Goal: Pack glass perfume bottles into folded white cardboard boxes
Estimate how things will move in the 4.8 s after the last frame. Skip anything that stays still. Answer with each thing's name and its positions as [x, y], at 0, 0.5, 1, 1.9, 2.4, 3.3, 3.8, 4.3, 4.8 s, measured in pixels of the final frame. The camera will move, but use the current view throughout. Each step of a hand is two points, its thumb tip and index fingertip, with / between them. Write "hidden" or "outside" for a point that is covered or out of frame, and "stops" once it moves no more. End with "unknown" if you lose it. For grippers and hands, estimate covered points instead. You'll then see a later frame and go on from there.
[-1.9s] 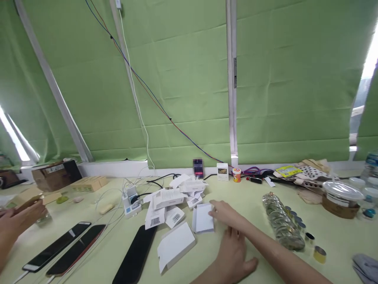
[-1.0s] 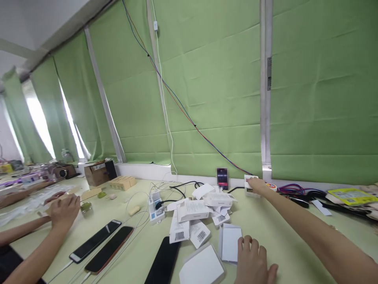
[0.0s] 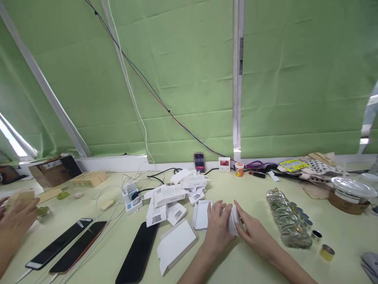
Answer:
white box with yellow picture: [233, 220] [231, 211] [228, 214] [210, 199] [220, 202] [217, 206] [213, 203] [182, 211] [182, 211]
white cardboard inner tray: hidden hidden [238, 215] [241, 211] [240, 212] [248, 214] [248, 214] [248, 214] [240, 212]
left hand: [234, 228]/[234, 207] [236, 224]/[230, 204] [234, 229]/[233, 207] [214, 211]/[210, 188] [226, 218]/[214, 189] [213, 199]/[213, 202] [202, 201]/[211, 203] unknown
right hand: [235, 221]/[231, 203] [242, 214]/[239, 211] [236, 219]/[235, 219] [255, 209]/[253, 206] [242, 216]/[235, 209] [235, 217]/[234, 210] [227, 214]/[222, 207] [212, 223]/[209, 223] [243, 216]/[248, 219]

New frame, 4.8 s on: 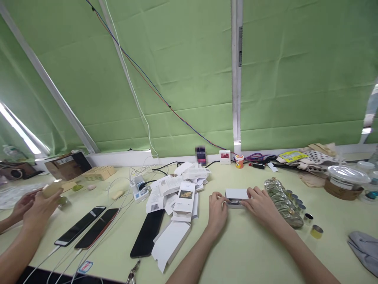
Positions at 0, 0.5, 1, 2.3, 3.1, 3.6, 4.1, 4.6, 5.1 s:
white cardboard inner tray: [237, 198] [239, 199] [240, 197] [237, 196] [237, 196] [237, 197] [207, 193] stops
round glass perfume bottle: [234, 202] [235, 198] [233, 196] [234, 208] [307, 238] [308, 231] [304, 230] stops
gold bottle cap: hidden hidden [242, 198] [323, 246] [325, 239] hidden hidden hidden [326, 244]
white box with pink picture: [225, 157] [225, 157] [225, 157] [225, 157] [225, 157] [225, 157] [224, 156] [223, 161] [237, 222]
left hand: [223, 205]/[231, 203] [236, 203]/[235, 194] [236, 210]/[235, 193] [244, 208]/[236, 202] [311, 245]/[297, 229] [267, 221]/[260, 215] [218, 206]/[221, 198] [233, 213]/[233, 203] [241, 224]/[238, 196]
right hand: [240, 201]/[246, 205] [243, 198]/[240, 198] [243, 199]/[239, 201] [318, 248]/[319, 242] [322, 243]/[321, 237] [312, 241]/[305, 227] [227, 159]/[227, 155] [221, 159]/[222, 155] [240, 198]/[230, 201]

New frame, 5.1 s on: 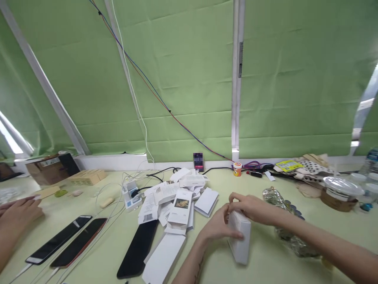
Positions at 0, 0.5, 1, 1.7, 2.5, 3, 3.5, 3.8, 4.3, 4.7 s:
white box with pink picture: [239, 236] [237, 220] [239, 216] [217, 224] [224, 211] [226, 208] [209, 198] stops
white cardboard inner tray: hidden hidden hidden [240, 223] [254, 221] [254, 221] [254, 221] [243, 224] [242, 222] [242, 217]
left hand: [244, 238]/[239, 206] [234, 233]/[238, 204] [237, 234]/[237, 207] [228, 244]/[232, 208] [214, 202]/[218, 203] [221, 205]/[222, 207] [210, 198]/[195, 191] [224, 214]/[226, 206] [231, 210]/[234, 204] [246, 222]/[237, 217]
right hand: [242, 209]/[230, 212] [240, 221]/[232, 209] [250, 211]/[245, 206] [249, 214]/[252, 223] [241, 232]/[237, 216] [243, 223]/[243, 228] [224, 204]/[220, 205] [245, 220]/[242, 228] [261, 228]/[247, 222] [246, 218]/[243, 218]

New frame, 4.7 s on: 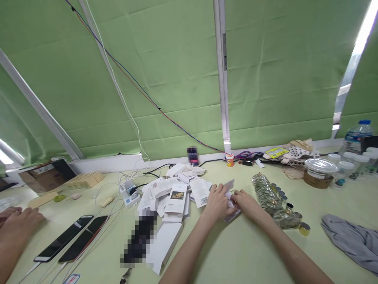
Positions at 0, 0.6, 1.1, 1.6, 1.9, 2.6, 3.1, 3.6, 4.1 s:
white cardboard inner tray: [231, 202] [231, 203] [231, 202] [225, 203] [225, 203] [225, 203] [227, 205] [231, 192] [227, 194]
round pinkish glass perfume bottle: [229, 204] [230, 205] [229, 199] [257, 227] [288, 240] [293, 229] [291, 232] stops
gold bottle cap: hidden hidden [238, 202] [286, 237] [315, 239] [313, 237] [314, 241] stops
left hand: [234, 206]/[227, 202] [237, 217]/[229, 204] [232, 211]/[231, 191] [263, 233]/[250, 216] [306, 261]/[282, 223] [304, 236]/[282, 216] [235, 221]/[236, 216] [218, 201]/[222, 204] [219, 195]/[218, 194]
right hand: [235, 203]/[233, 203] [238, 206]/[237, 209] [242, 207]/[240, 205] [284, 240]/[283, 233] [309, 241]/[310, 235] [319, 245]/[316, 232] [250, 207]/[242, 198] [244, 183]/[241, 178] [234, 188]/[236, 180]

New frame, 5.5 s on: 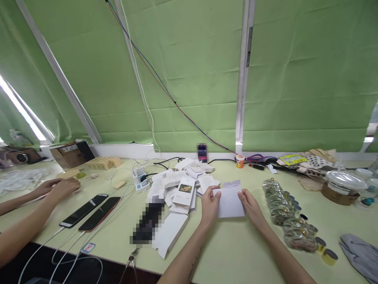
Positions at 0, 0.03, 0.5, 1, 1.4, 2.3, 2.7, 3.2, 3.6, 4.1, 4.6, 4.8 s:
white box with pink picture: [207, 184] [207, 184] [207, 184] [209, 188] [221, 193] [227, 190] [226, 190] [223, 189] [223, 189] [224, 188] [230, 187] [228, 184]
white cardboard inner tray: [230, 200] [230, 200] [232, 187] [250, 185] stops
left hand: [221, 191]/[220, 189] [221, 192]/[220, 189] [202, 185]/[199, 182] [214, 195]/[201, 182] [219, 199]/[211, 184] [226, 196]/[222, 189] [225, 197]/[217, 185] [223, 193]/[216, 184] [223, 193]/[216, 184] [222, 192]/[216, 184] [225, 194]/[223, 188] [225, 196]/[224, 188]
right hand: [238, 192]/[236, 197] [239, 192]/[237, 197] [237, 194]/[237, 194] [232, 203]/[230, 198] [229, 198]/[226, 195] [229, 199]/[228, 189] [236, 194]/[231, 187] [234, 196]/[234, 189] [232, 200]/[230, 188] [236, 201]/[230, 191] [239, 196]/[237, 200] [237, 197]/[235, 200]

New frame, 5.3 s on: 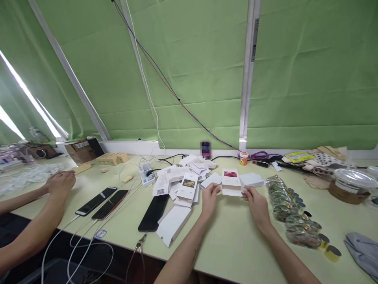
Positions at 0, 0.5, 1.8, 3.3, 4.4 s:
white box with pink picture: [231, 181] [227, 176] [239, 177] [238, 194] [236, 195]
left hand: [221, 186]/[222, 188] [224, 188]/[220, 184] [225, 196]/[234, 185] [244, 213]/[227, 179] [244, 212]/[230, 187]
right hand: [246, 190]/[242, 191] [241, 192]/[239, 193] [246, 187]/[243, 192] [248, 186]/[246, 182] [243, 190]/[241, 181]

